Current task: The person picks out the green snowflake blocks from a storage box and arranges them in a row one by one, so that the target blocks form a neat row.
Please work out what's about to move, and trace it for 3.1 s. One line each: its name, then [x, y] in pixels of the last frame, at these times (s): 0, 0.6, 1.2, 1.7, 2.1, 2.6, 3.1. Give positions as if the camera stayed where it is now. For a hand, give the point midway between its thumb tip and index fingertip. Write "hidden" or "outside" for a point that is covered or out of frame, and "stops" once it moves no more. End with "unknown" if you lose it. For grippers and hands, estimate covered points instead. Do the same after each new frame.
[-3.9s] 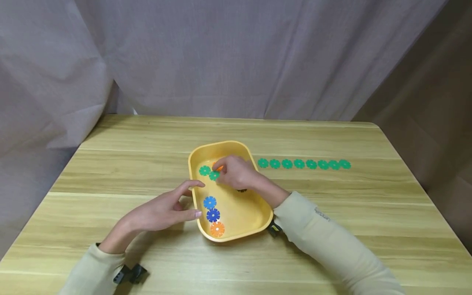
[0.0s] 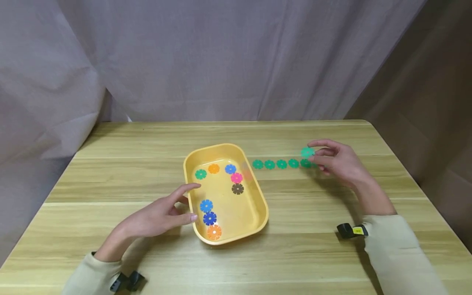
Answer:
green snowflake block: [308, 152] [325, 149] [339, 149] [351, 155] [351, 161] stops
right hand: [314, 153] [333, 149] [347, 149] [356, 155] [358, 160] [362, 155] [334, 131]

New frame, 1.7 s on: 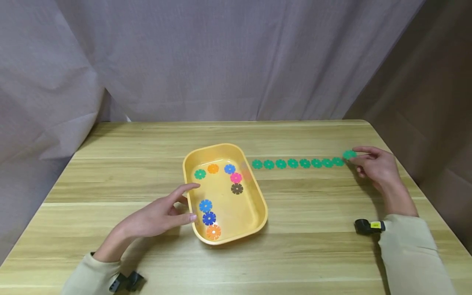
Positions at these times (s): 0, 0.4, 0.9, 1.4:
right hand: [355, 155] [357, 160] [361, 155] [333, 131]

